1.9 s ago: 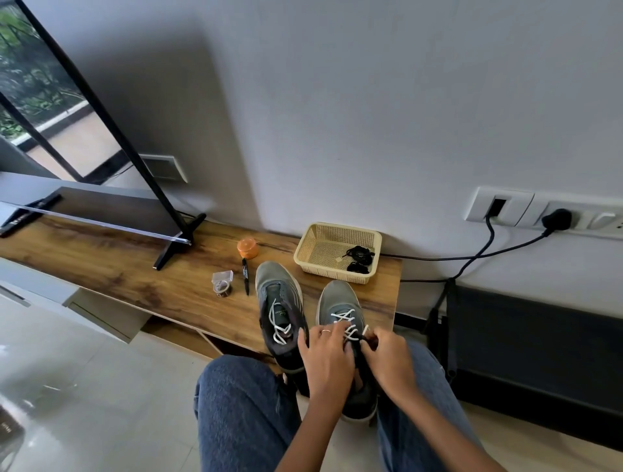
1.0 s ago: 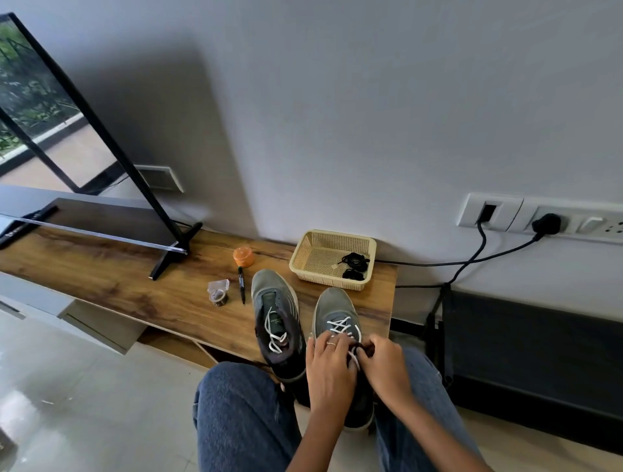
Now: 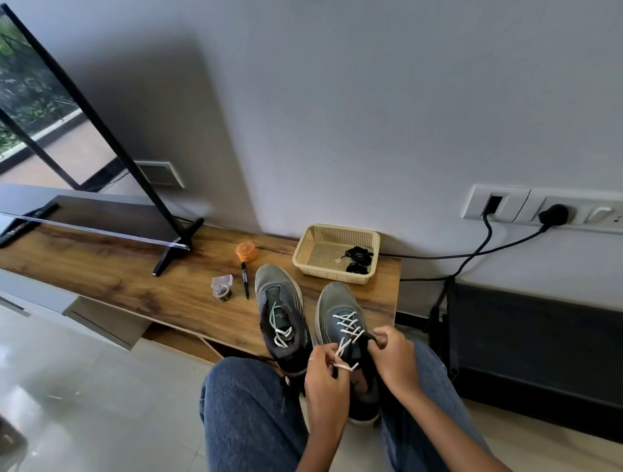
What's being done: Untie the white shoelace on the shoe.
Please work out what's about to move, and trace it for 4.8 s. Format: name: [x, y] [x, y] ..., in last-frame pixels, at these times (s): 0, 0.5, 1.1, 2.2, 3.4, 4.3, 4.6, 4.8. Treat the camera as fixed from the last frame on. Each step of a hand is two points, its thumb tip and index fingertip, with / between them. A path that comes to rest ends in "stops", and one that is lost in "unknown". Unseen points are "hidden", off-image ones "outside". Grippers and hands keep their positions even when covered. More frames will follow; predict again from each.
white shoelace: [347, 334] [340, 337] [343, 336] [342, 336] [344, 331] [354, 330] [355, 327] [355, 321]
left hand: [339, 365]/[340, 362] [340, 371]/[332, 344] [344, 370]/[337, 347] [345, 370]/[337, 345] [342, 364]/[340, 349] [349, 357]/[341, 346] [354, 347]/[343, 323] [357, 344]/[364, 343]
right hand: [371, 341]/[370, 336] [350, 347]/[348, 345] [367, 329]/[359, 323] [350, 341]/[346, 338] [352, 356]/[350, 353] [388, 309]/[387, 309] [363, 337]/[367, 334] [362, 344]/[366, 340]

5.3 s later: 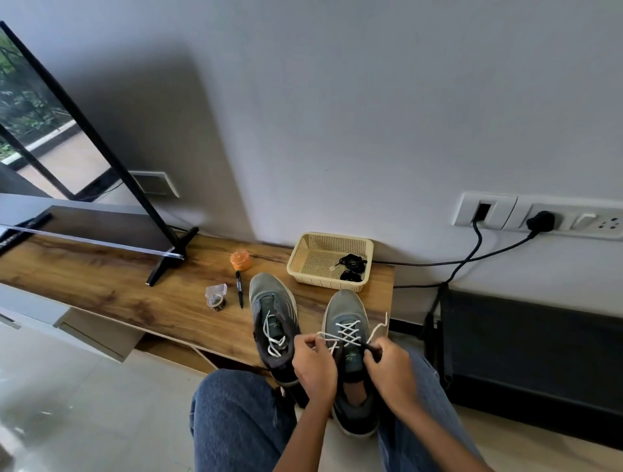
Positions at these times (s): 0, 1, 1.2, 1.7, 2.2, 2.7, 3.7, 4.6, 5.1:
left hand: [316, 339]/[318, 338] [350, 347]/[351, 352] [298, 332]/[301, 331] [361, 367]/[357, 355] [311, 340]/[315, 340] [347, 366]/[343, 343] [344, 376]/[344, 369] stops
right hand: [367, 351]/[367, 352] [367, 353]/[367, 354] [367, 353]/[369, 357] [366, 354]/[365, 355] [374, 350]/[376, 358] [351, 368]/[347, 351] [350, 352]/[344, 355] [348, 365]/[347, 359] [372, 354]/[370, 350]

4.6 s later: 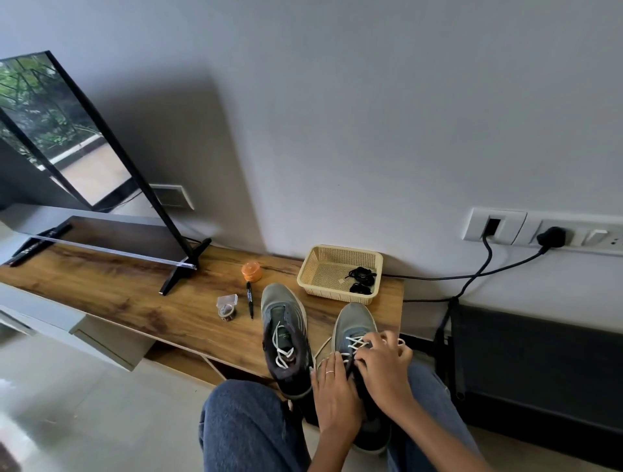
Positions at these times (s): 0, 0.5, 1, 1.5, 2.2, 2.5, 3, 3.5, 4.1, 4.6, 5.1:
white shoelace: [355, 345] [363, 348] [356, 345] [358, 349] [360, 350] [363, 348] [367, 345] [370, 352] [366, 347] [356, 348] [365, 347]
left hand: [352, 385]/[349, 379] [356, 386]/[354, 379] [356, 373]/[351, 362] [346, 370]/[347, 353] [347, 367]/[347, 359] [366, 377]/[361, 357] [362, 374]/[363, 367] [366, 369]/[371, 351] [371, 387]/[362, 375] [332, 344]/[323, 327] [364, 374]/[361, 365]
right hand: [357, 378]/[357, 372] [382, 367]/[380, 363] [359, 384]/[360, 371] [353, 387]/[357, 376] [363, 374]/[367, 371] [384, 347]/[388, 332] [371, 363]/[369, 359] [377, 363]/[374, 359] stops

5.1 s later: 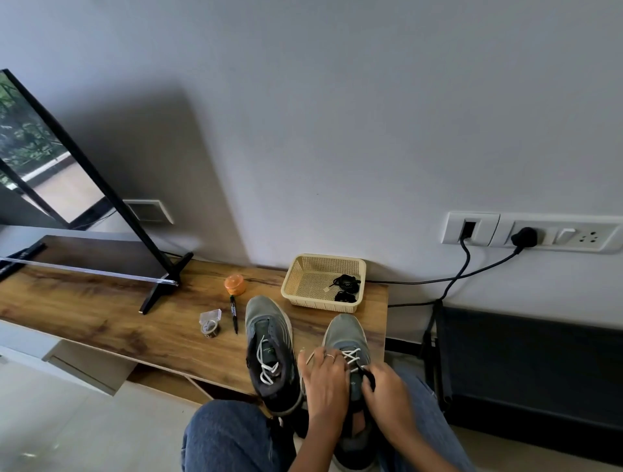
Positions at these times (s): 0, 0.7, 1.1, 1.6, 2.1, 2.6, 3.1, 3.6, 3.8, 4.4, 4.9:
white shoelace: [350, 357] [340, 360] [348, 357] [352, 357] [349, 361] [349, 362] [347, 366] [337, 366] [333, 366] [343, 364] [333, 353]
left hand: [350, 385]/[346, 375] [296, 355]/[298, 355] [361, 391]/[357, 381] [354, 376]/[354, 380] [351, 383]/[346, 384] [350, 406]/[345, 389] [349, 405]/[344, 391] [314, 376]/[296, 362] [337, 383]/[321, 364] [333, 380]/[321, 360] [334, 368]/[321, 347]
right hand: [365, 377]/[362, 373] [371, 375]/[367, 374] [365, 378]/[361, 376] [366, 378]/[362, 375] [365, 381]/[362, 368] [364, 384]/[357, 372] [367, 384]/[356, 371] [362, 384]/[355, 358] [335, 399]/[334, 382] [365, 362]/[365, 359] [339, 361]/[337, 367]

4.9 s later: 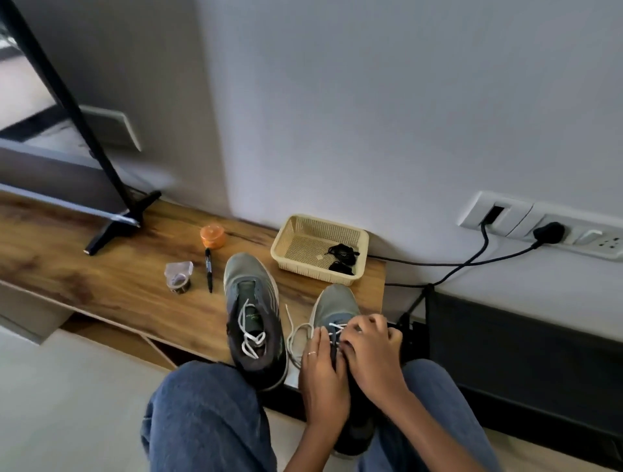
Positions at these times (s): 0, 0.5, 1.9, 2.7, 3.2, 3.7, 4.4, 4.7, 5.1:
white shoelace: [336, 332] [345, 336] [343, 334] [345, 332] [359, 336] [359, 331] [364, 335] [341, 323] [358, 331]
left hand: [334, 348]/[319, 323] [335, 351]/[308, 329] [338, 351]/[311, 324] [335, 342]/[331, 332] [354, 331]/[354, 314] [343, 313]/[343, 316] [352, 330]/[355, 332] [313, 295]/[312, 295] [351, 326]/[353, 325]
right hand: [342, 341]/[339, 347] [377, 327]/[372, 318] [367, 330]/[366, 336] [361, 334]/[359, 340] [367, 343]/[367, 335] [375, 351]/[371, 353] stops

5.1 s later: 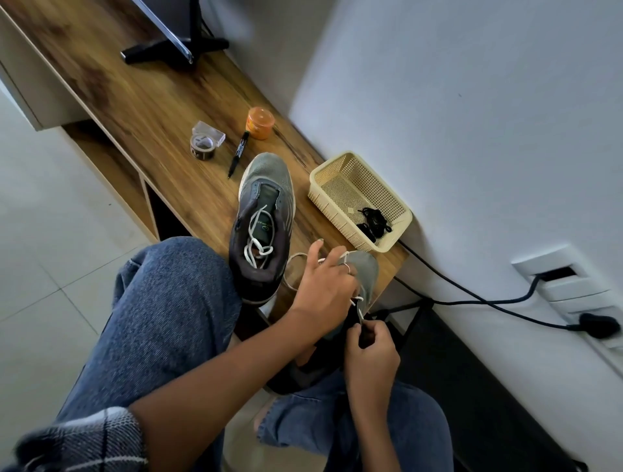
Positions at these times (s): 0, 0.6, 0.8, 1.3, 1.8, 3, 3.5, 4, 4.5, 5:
white shoelace: [355, 297] [343, 272] [342, 255] [350, 259] [346, 260] [344, 257] [346, 275] [342, 281] [348, 283] [346, 283]
left hand: [351, 288]/[353, 289] [324, 225]/[324, 220] [354, 279]/[366, 257] [343, 290]/[347, 285] [343, 296]/[343, 291] [343, 293]/[345, 288] [337, 256]/[337, 251] [328, 317]/[328, 255] [320, 305]/[313, 255] [319, 305]/[327, 258]
right hand: [357, 324]/[353, 323] [359, 327]/[354, 328] [359, 327]/[355, 330] [358, 325]/[354, 327] [350, 316]/[361, 302] [359, 331]/[351, 317] [361, 328]/[362, 307] [340, 295]/[341, 284] [372, 295]/[371, 299] [345, 296]/[347, 286]

